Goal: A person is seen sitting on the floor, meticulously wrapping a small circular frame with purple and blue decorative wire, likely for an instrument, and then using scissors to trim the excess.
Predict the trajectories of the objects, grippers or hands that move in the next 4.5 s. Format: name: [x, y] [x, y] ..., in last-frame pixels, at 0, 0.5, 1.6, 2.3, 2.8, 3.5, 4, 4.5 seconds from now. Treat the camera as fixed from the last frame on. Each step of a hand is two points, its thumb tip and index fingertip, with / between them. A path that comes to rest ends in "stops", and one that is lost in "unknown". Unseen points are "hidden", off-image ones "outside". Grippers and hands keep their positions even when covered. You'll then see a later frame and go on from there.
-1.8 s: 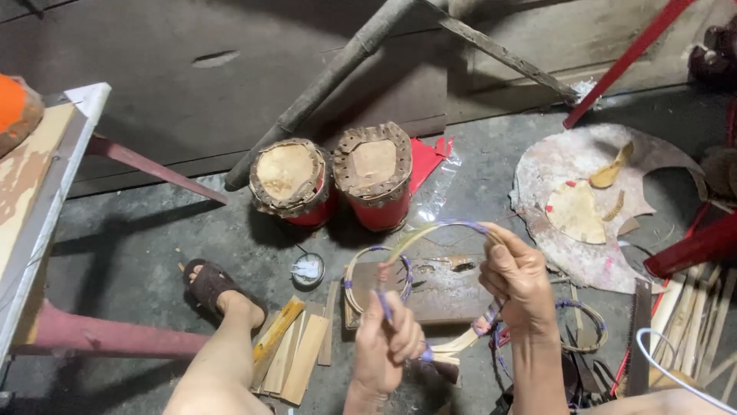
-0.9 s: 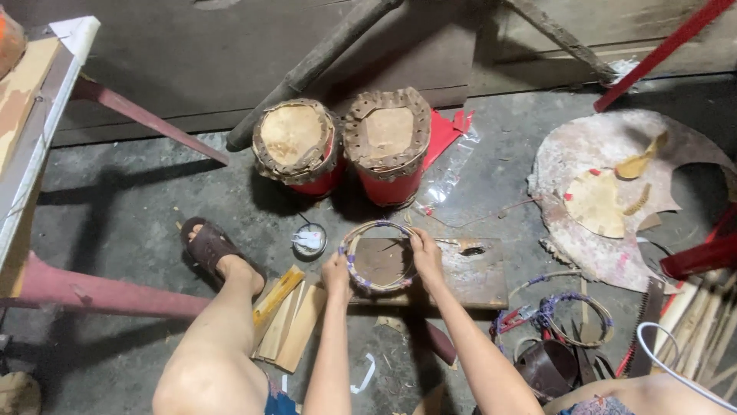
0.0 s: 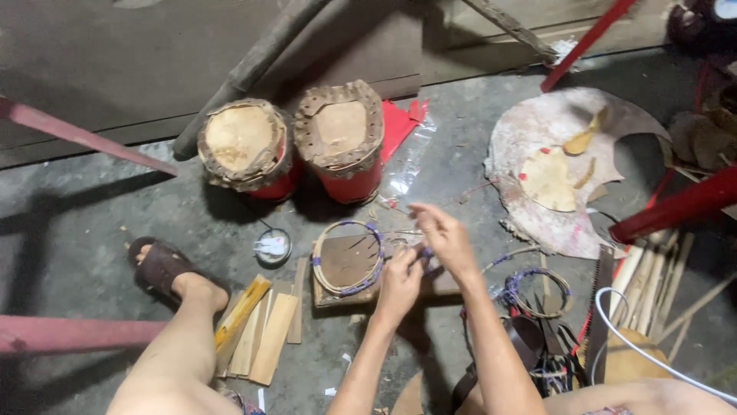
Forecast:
bamboo hoop with purple and red bindings: [424, 256] [433, 253] [430, 251] [437, 261] [415, 241] [414, 247] [347, 253] [353, 255]
left hand: [422, 257]/[429, 255] [429, 251]/[428, 272] [425, 248]/[423, 267] [398, 226]/[408, 247] [346, 216]/[363, 251] [351, 222]/[372, 254] [319, 263]/[306, 259] [318, 269]/[315, 269]
right hand: [418, 213]/[407, 203] [428, 225]/[432, 238] [439, 225]/[438, 243] [471, 195]/[453, 189] [487, 206]/[450, 202] [465, 210]/[445, 221] [382, 239]/[386, 230] [380, 235]/[384, 229]

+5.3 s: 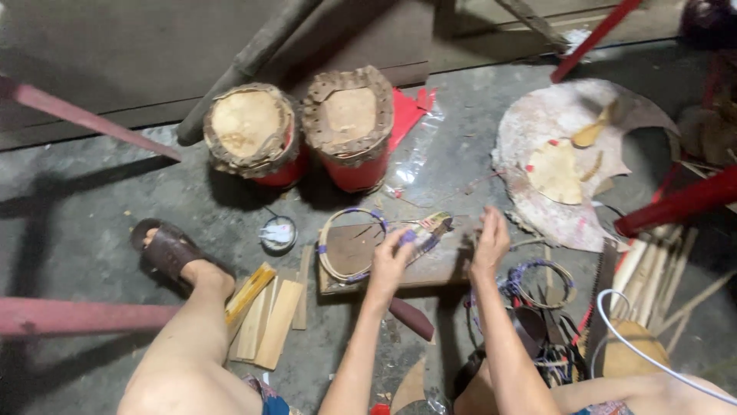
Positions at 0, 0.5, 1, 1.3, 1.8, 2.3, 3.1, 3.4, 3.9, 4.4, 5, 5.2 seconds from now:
bamboo hoop with purple and red bindings: [424, 239] [431, 248] [428, 243] [427, 242] [430, 240] [429, 239] [430, 240] [429, 235] [426, 241] [417, 215] [441, 182] [446, 185]
left hand: [412, 244]/[411, 227] [427, 264]/[432, 260] [421, 259]/[420, 261] [419, 259]/[418, 262] [417, 257]/[422, 256] [423, 255]/[421, 260] [424, 244]/[426, 238] [421, 240]/[426, 232] [415, 249]/[419, 242] [368, 201]/[372, 185] [383, 237]/[386, 216] [395, 242]/[395, 225]
right hand: [495, 211]/[489, 206] [413, 210]/[420, 227] [412, 204]/[422, 222] [410, 204]/[418, 220] [414, 201]/[421, 217] [421, 200]/[423, 218] [419, 187]/[412, 206] [422, 192]/[422, 202] [416, 202]/[417, 209] [458, 168]/[437, 162] [510, 166]/[484, 174] [518, 167]/[491, 176]

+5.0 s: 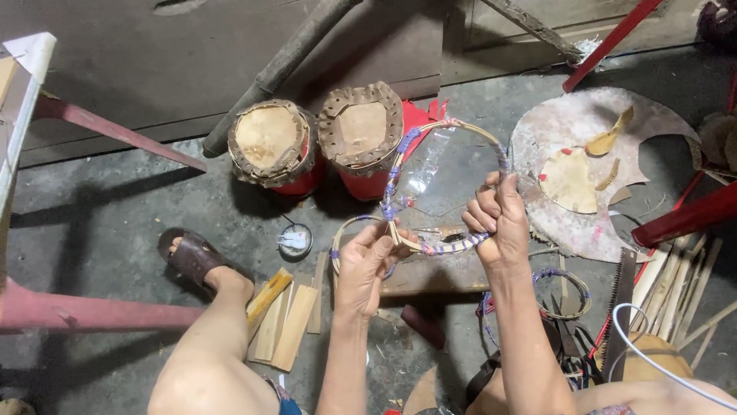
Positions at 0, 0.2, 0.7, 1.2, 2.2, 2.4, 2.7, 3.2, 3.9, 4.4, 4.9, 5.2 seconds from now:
bamboo hoop with purple and red bindings: [447, 188] [451, 191] [446, 207] [460, 204] [463, 233] [467, 224] [463, 230] [414, 223] [446, 236] [447, 249] [439, 243] [443, 240]
left hand: [391, 241]/[395, 220] [402, 245]/[402, 229] [408, 254]/[414, 248] [417, 262]/[407, 250] [426, 277]/[426, 270] [417, 254]/[421, 259] [396, 249]/[402, 213] [355, 232]/[366, 220] [378, 229]/[395, 265] [426, 250]/[428, 249] [430, 249]/[434, 263] [434, 238]/[437, 253]
right hand: [515, 173]/[489, 180] [521, 174]/[495, 182] [492, 183]/[474, 193] [528, 179]/[506, 192] [525, 192]/[499, 206] [542, 195]/[512, 209] [543, 205]/[512, 217] [549, 193]/[490, 167] [509, 199]/[480, 191] [483, 213]/[472, 208] [432, 220]/[434, 225] [436, 212]/[438, 217]

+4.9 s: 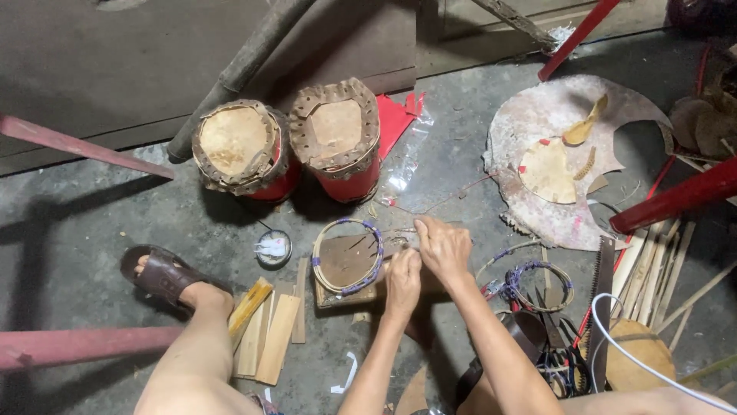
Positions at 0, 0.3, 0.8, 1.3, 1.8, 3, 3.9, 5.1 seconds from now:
bamboo hoop with purple and red bindings: [424, 247] [428, 244] [410, 251] [350, 250] [355, 255] [380, 253] [379, 251] [383, 264]
bamboo hoop with purple bindings: [348, 256] [348, 256] [348, 256] [348, 256] [348, 256] [379, 259] [379, 256] [373, 275]
left hand: [415, 254]/[420, 268] [418, 243]/[422, 257] [366, 229]/[375, 235] [318, 253]/[309, 247] [329, 264]/[324, 257] [356, 269]/[339, 259] [355, 269]/[342, 259] [287, 256]/[314, 234]
right hand: [416, 223]/[417, 227] [419, 215]/[422, 219] [440, 212]/[441, 193] [381, 239]/[385, 229] [380, 240]/[381, 231] [412, 249]/[416, 233] [410, 247]/[414, 233] [450, 241]/[427, 247]

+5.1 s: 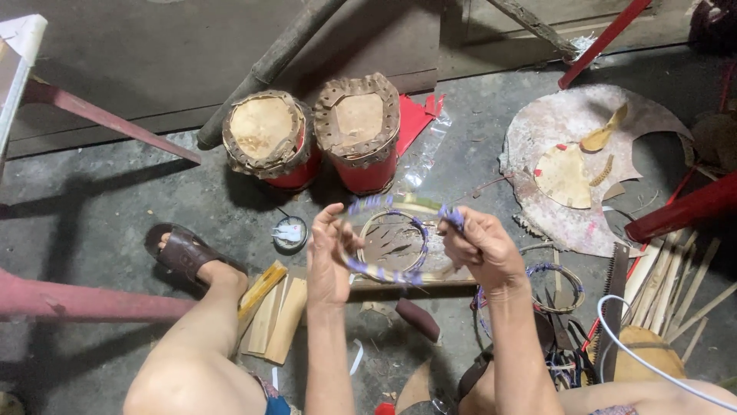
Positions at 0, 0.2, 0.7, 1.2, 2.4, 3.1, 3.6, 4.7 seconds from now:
bamboo hoop with purple and red bindings: [401, 239] [402, 261] [415, 280] [411, 263] [397, 250] [451, 209] [423, 217] [424, 266]
left hand: [312, 223]/[336, 209] [377, 251]/[377, 221] [377, 266]/[393, 251] [332, 242]/[352, 226] [316, 243]/[343, 222] [397, 256]/[399, 222] [364, 245]/[378, 243] [403, 264]/[405, 248]
right hand: [466, 219]/[443, 225] [450, 247]/[429, 255] [452, 269]/[423, 254] [497, 236]/[456, 222] [460, 231]/[445, 194] [518, 206]/[514, 177] [489, 211]/[483, 185] [457, 248]/[447, 243]

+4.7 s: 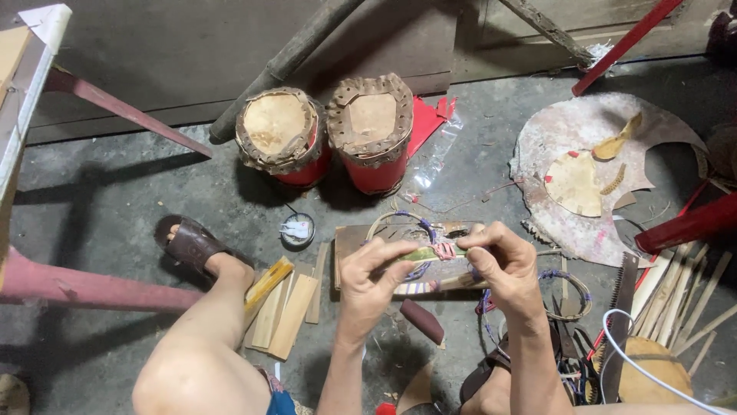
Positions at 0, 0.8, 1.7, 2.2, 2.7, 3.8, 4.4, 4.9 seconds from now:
bamboo hoop with purple and red bindings: [435, 265] [417, 253] [443, 232] [432, 235] [445, 215] [464, 208] [437, 216] [424, 243]
yellow plastic strip: [268, 285] [268, 285] [268, 285] [269, 279] [287, 278] [284, 301] [283, 314] [291, 315]
pile of thin wooden slats: [283, 314] [283, 314] [283, 314] [283, 314] [303, 305] [297, 322] [287, 332] [291, 334]
left hand: [415, 262]/[417, 246] [359, 230]/[367, 219] [287, 210]/[294, 196] [251, 259]/[248, 265] [223, 231]/[230, 223] [225, 229]/[237, 222] [217, 234]/[229, 230] [321, 238]/[353, 218]
right hand: [469, 248]/[458, 243] [472, 229]/[452, 206] [494, 207]/[484, 187] [480, 207]/[469, 191] [500, 194]/[492, 177] [524, 190]/[519, 175] [488, 194]/[480, 178] [471, 208]/[460, 195]

